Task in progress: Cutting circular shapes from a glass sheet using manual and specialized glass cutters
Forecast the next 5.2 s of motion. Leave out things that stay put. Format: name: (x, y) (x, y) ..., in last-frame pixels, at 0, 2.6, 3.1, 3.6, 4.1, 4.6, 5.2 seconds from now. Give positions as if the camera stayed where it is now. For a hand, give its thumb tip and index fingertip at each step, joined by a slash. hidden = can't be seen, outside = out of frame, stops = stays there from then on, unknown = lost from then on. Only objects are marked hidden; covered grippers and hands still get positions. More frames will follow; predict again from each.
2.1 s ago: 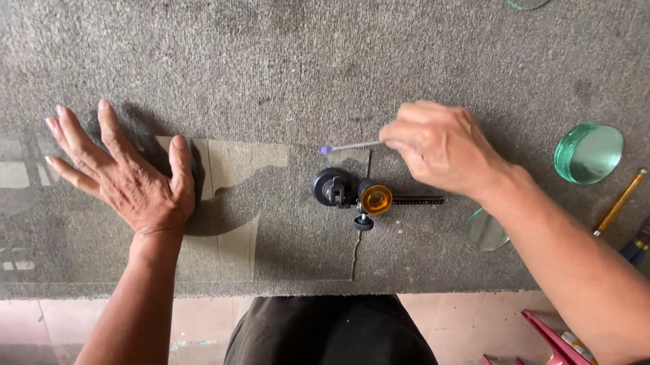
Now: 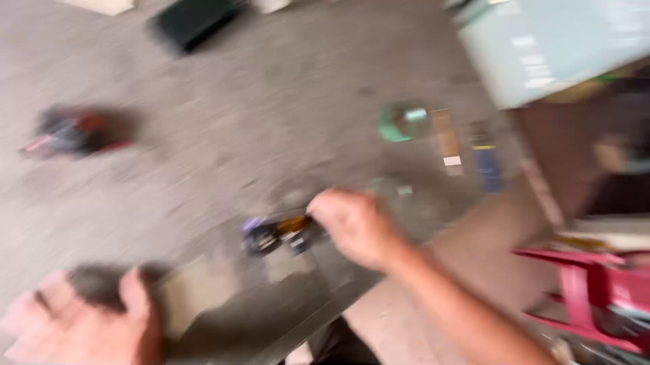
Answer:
black circular glass cutter with orange knob: (281, 233) (291, 247) (285, 259) (242, 275) (247, 257) (237, 235) (291, 218)
purple-tipped swab stick: (278, 217) hidden (309, 84) stops
right hand: (316, 216)/(309, 221) (331, 210)/(338, 214) (296, 293)/(310, 299) (267, 271)/(278, 287) (256, 308)/(279, 301) (223, 230)/(225, 197) (306, 202)/(332, 174)

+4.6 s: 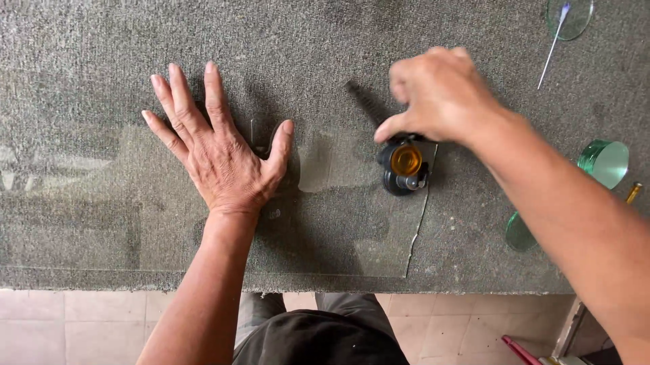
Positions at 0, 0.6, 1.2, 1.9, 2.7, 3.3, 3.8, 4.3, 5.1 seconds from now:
black circular glass cutter with orange knob: (400, 158) (427, 177) (423, 188) (415, 196) (418, 207) (393, 214) (432, 226) (400, 289) (379, 312)
yellow pen-style glass cutter: (633, 194) (633, 194) (633, 194) (633, 194) (633, 194) (633, 194) (599, 210) (474, 228) (478, 176)
left hand: (291, 120)/(208, 67) (296, 123)/(218, 67) (297, 125)/(226, 69) (308, 134)/(243, 73) (340, 162)/(308, 96) (371, 192)/(379, 163) (416, 231)/(434, 198) (390, 313)/(386, 291) (366, 341)/(367, 324)
right hand: (376, 142)/(405, 112) (445, 172)/(491, 165) (432, 197)/(472, 197) (418, 211)/(443, 217) (461, 213)/(475, 200) (399, 188)/(413, 181) (586, 219)/(606, 232) (488, 242)/(495, 243) (487, 202)/(496, 197)

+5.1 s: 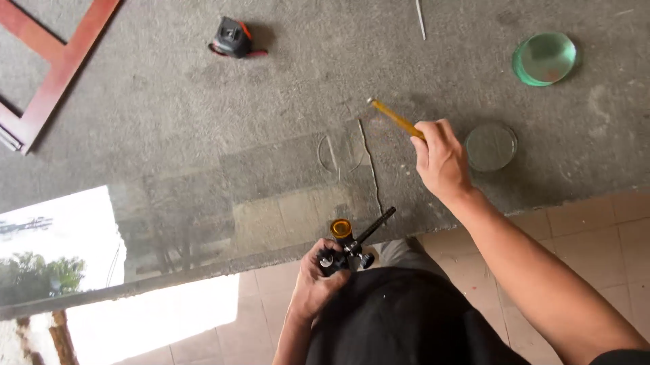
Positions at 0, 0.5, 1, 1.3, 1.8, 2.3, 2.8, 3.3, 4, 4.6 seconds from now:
black circular glass cutter with orange knob: (347, 248) (373, 213) (371, 206) (371, 206) (370, 212) (367, 212) (370, 204) (372, 201) (355, 199) (359, 201)
yellow pen-style glass cutter: (403, 123) (412, 108) stops
left hand: (347, 273)/(340, 259) (358, 227)/(361, 206) (363, 217)/(354, 185) (364, 214)/(350, 184) (347, 209)/(346, 196) (358, 214)/(337, 195) (363, 215)/(348, 182) (365, 216)/(349, 183) (358, 213)/(350, 185) (360, 216)/(349, 192)
right hand: (417, 138)/(419, 131) (393, 215)/(397, 212) (396, 208)/(399, 204) (408, 208)/(411, 203) (421, 203)/(423, 199) (420, 205)/(422, 204) (421, 182)/(419, 185) (424, 184)/(420, 186) (343, 209)/(349, 197) (344, 182)/(358, 191)

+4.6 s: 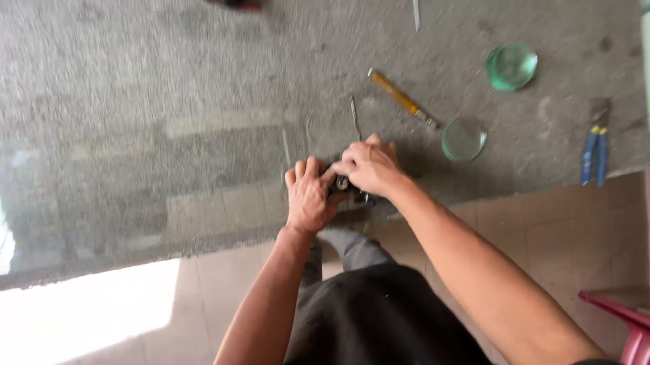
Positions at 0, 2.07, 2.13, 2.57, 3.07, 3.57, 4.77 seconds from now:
black circular glass cutter with orange knob: (348, 186) (369, 174) stops
purple-tipped swab stick: (416, 14) (436, 136) (478, 140) outside outside hidden hidden
left hand: (346, 201)/(338, 176) (227, 153)/(171, 150) (225, 151)/(171, 151) unknown
right hand: (336, 165)/(348, 175) (460, 158)/(455, 161) (491, 169)/(484, 173) outside outside (585, 139)/(578, 145) (606, 153)/(615, 169)

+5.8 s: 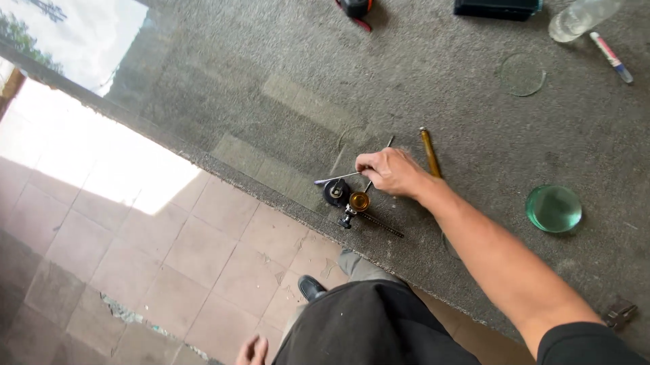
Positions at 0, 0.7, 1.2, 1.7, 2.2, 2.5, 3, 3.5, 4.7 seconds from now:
black circular glass cutter with orange knob: (352, 202) (352, 202) (352, 202) (352, 202) (352, 202) (352, 202) (343, 209) (346, 214) (315, 176)
purple-tipped swab stick: (339, 177) (319, 208) (336, 235) (484, 195) (504, 107) (502, 119) stops
left hand: (261, 333)/(256, 327) (208, 248)/(207, 241) (168, 188)/(159, 175) (264, 132)/(240, 108) (283, 113)/(247, 94) (286, 119)/(250, 95) (293, 127)/(284, 99) (287, 122)/(261, 91) (250, 87)/(212, 57)
right hand: (368, 171)/(363, 177) (330, 236)/(326, 241) (338, 264)/(332, 269) (475, 225)/(471, 232) (505, 129)/(510, 127) (406, 206)/(411, 201) (381, 235)/(385, 233) (380, 235)/(383, 241) (278, 187)/(285, 205)

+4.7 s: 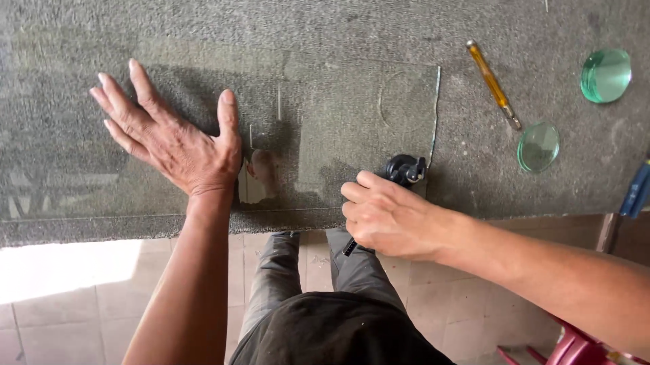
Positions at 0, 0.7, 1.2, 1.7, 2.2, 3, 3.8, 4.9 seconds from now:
black circular glass cutter with orange knob: (397, 176) (399, 158) (429, 166) (422, 175) (432, 182) (435, 182) outside outside
yellow pen-style glass cutter: (494, 84) (494, 84) (494, 84) (494, 84) (494, 84) (494, 84) (487, 95) (487, 198)
left hand: (229, 91)/(131, 66) (236, 89)/(135, 63) (237, 90)/(137, 61) (237, 88)/(137, 58) (333, 159)/(308, 99) (407, 194)/(404, 175) outside (259, 110)/(202, 84)
right hand: (350, 211)/(375, 231) (364, 141)/(395, 121) (452, 143)/(491, 144) (445, 182)/(477, 192) (457, 172)/(478, 156) (419, 185)/(425, 170) (490, 120)/(495, 117) (479, 216)/(475, 214)

